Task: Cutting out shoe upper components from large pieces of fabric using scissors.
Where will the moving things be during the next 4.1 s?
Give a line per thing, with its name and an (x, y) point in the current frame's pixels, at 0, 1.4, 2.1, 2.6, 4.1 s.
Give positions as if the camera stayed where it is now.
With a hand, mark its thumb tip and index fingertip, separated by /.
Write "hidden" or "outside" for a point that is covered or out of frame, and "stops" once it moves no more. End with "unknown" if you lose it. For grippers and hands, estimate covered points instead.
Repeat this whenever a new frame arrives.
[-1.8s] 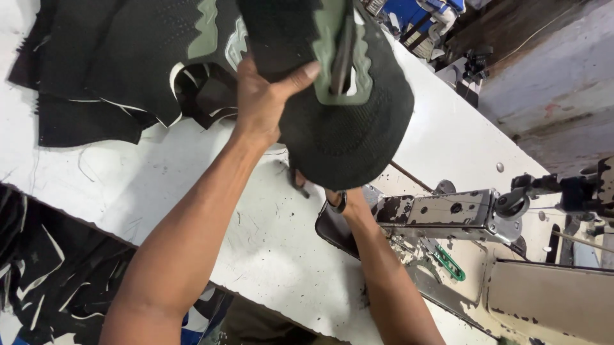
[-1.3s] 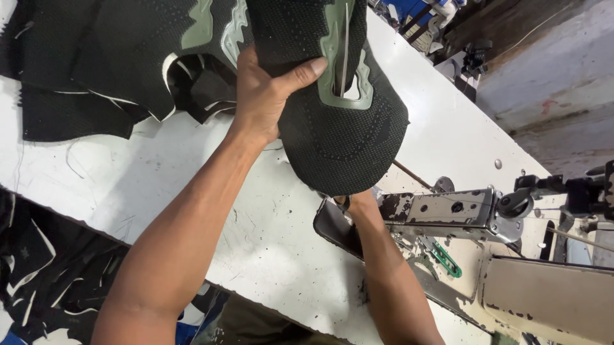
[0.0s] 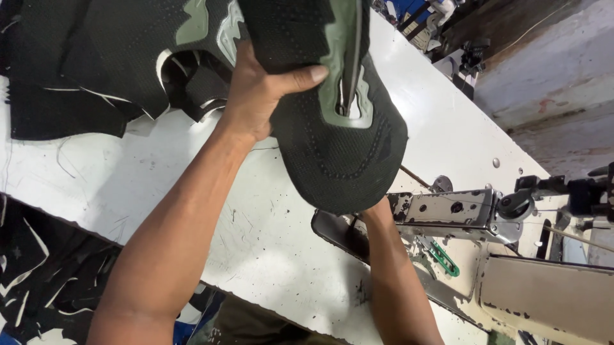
large metal scissors: (349, 91) (360, 90) (350, 100) (352, 111) (387, 158)
black shoe upper with green trim: (338, 101) (345, 109) (345, 107) (348, 116) (334, 139)
left hand: (321, 81)/(314, 64) (315, 73)/(301, 28) (314, 66)/(307, 43) (321, 76)/(318, 50) (332, 104)/(344, 80)
right hand: (340, 194)/(337, 199) (379, 206)/(374, 212) (359, 193)/(355, 202) (341, 177)/(337, 187) (378, 205)/(366, 190)

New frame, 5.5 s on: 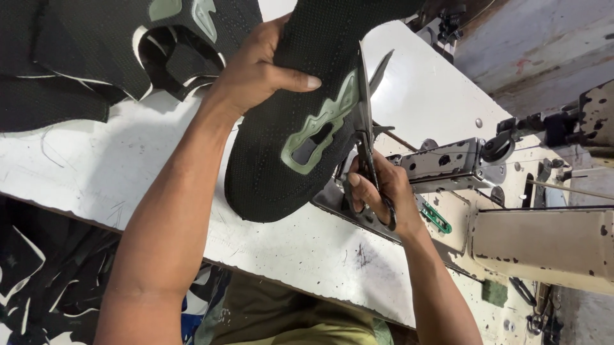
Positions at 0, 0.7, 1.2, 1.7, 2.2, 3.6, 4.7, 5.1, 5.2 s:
large metal scissors: (366, 139) (348, 133) (400, 102) (392, 4) outside (339, 174) (351, 171) (367, 169) (367, 172)
black shoe upper with green trim: (312, 125) (319, 117) (315, 103) (301, 95) (300, 95) (340, 70) hidden hidden hidden
black shoe upper with green trim: (163, 14) (163, 14) (163, 14) (163, 14) (163, 14) (163, 14) (331, 18) (341, 81) (352, 88)
black fabric scrap: hidden hidden hidden (362, 23) (366, 25) (409, 27) stops
left hand: (317, 84)/(331, 42) (319, 74)/(331, 29) (306, 65)/(306, 48) (295, 66)/(298, 43) (296, 63)/(299, 47) (303, 83)/(281, 53) outside (312, 54)/(285, 43) (329, 75)/(323, 60)
right hand: (348, 174)/(351, 177) (334, 167)/(331, 181) (362, 127)/(370, 114) (338, 24)/(354, 4) (336, 35)/(358, 8) (314, 211)/(320, 205) (333, 206)/(332, 200) (349, 210)/(339, 191) (347, 207)/(339, 192)

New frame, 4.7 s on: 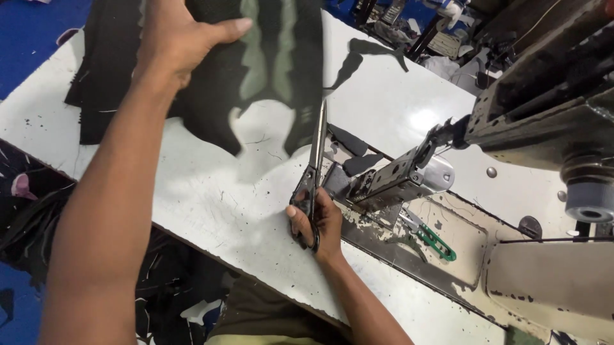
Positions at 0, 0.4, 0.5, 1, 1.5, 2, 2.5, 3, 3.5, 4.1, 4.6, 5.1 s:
large metal scissors: (311, 174) (322, 171) (324, 175) (334, 176) (311, 153) (315, 157) (315, 159) (310, 161) (312, 162) (316, 176) (337, 181) (334, 124)
black shoe upper with green trim: (264, 48) (308, 100) (313, 105) (284, 60) (277, 48) (284, 47) (285, 49) (283, 56) (285, 55) (289, 56) (294, 54) (301, 60)
left hand: (244, 28)/outside (279, 80)/(266, 76) (290, 94)/(296, 85) (272, 87)/(273, 59) (264, 78)/(271, 59) (271, 81)/(264, 47) (271, 81)/(267, 51) (269, 79)/(264, 52) (272, 76)/(267, 57) (277, 78)/(279, 66) (281, 83)/(281, 76) (281, 87)/(281, 67)
right hand: (289, 205)/(297, 203) (298, 207)/(300, 193) (299, 205)/(302, 195) (314, 211)/(314, 201) (297, 177)/(301, 170) (296, 169)/(301, 164) (294, 168)/(299, 168) (293, 165)/(292, 167) (291, 157)/(295, 161) (293, 149)/(302, 168) (322, 158)/(329, 166) (319, 160)/(317, 171)

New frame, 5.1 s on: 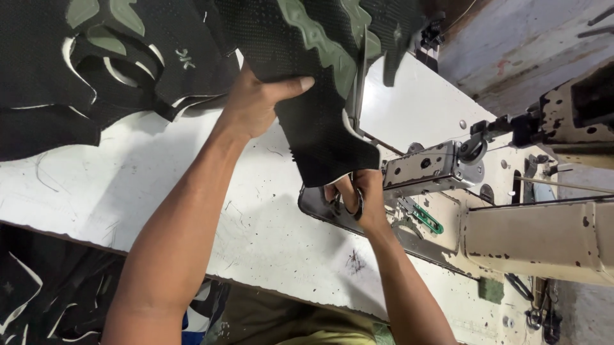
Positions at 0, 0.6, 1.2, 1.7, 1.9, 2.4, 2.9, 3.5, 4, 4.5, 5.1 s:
large metal scissors: (355, 125) (354, 163) (348, 153) (346, 162) (347, 169) (346, 163) (346, 153) (336, 152) (334, 149) (328, 142) (331, 138)
black shoe upper with green trim: (331, 53) (325, 75) (330, 88) (332, 92) (333, 99) (336, 110) (339, 107) (327, 100) (328, 96) (322, 108) (325, 113)
left hand: (306, 83)/(304, 59) (297, 83)/(293, 40) (303, 103)/(311, 57) (305, 102)/(311, 67) (311, 99)/(312, 69) (314, 110)/(319, 84) (310, 113)/(317, 68) (304, 96)/(298, 47) (306, 93)/(302, 77) (307, 90)/(307, 67) (307, 91)/(292, 32)
right hand: (341, 163)/(334, 174) (361, 206)/(339, 190) (348, 192)/(332, 181) (339, 196)/(334, 192) (336, 201)/(336, 203) (333, 195)/(332, 190) (326, 183)/(331, 177) (315, 177)/(317, 168) (313, 166)/(310, 164) (307, 179)/(307, 176) (313, 175)/(310, 163)

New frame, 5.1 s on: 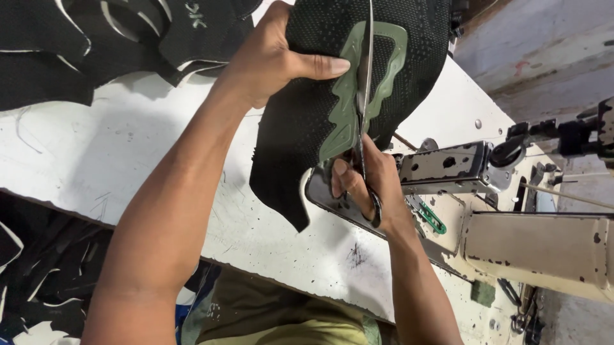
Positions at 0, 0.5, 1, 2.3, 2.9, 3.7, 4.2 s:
large metal scissors: (361, 125) (358, 115) (353, 109) (351, 75) (351, 51) (368, 44) (353, 53)
black shoe upper with green trim: (355, 96) (353, 90) (350, 94) (345, 91) (357, 66) (394, 62) (389, 64)
left hand: (340, 69)/outside (336, 64)/outside (336, 54)/(332, 11) (324, 58)/(328, 24) (326, 44)/(322, 12) (320, 41)/outside (266, 9)/outside
right hand: (339, 164)/(330, 149) (335, 151)/(330, 143) (326, 156)/(321, 149) (319, 152)/(321, 98) (307, 140)/(309, 126) (317, 122)/(310, 126) (328, 135)/(322, 140)

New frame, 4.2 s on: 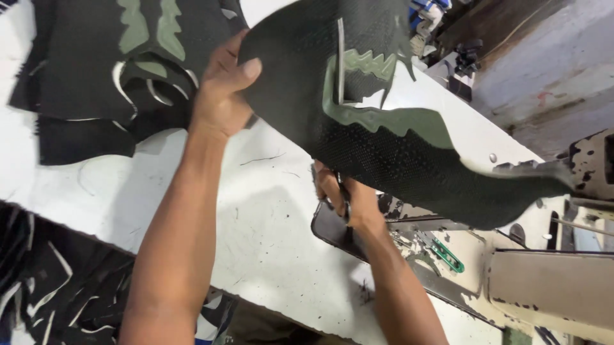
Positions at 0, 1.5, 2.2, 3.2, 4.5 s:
large metal scissors: (342, 96) (335, 93) (329, 86) (332, 97) (338, 104)
black shoe upper with green trim: (369, 105) (358, 93) (329, 81) (321, 95) (330, 102)
left hand: (259, 70)/(266, 44) (308, 91)/(311, 53) (312, 83)/(308, 78) (300, 83)/(296, 72) (306, 86)/(300, 80)
right hand: (323, 168)/(318, 173) (302, 162)/(299, 173) (298, 168)/(300, 184) (324, 182)/(321, 176) (325, 187)/(323, 167)

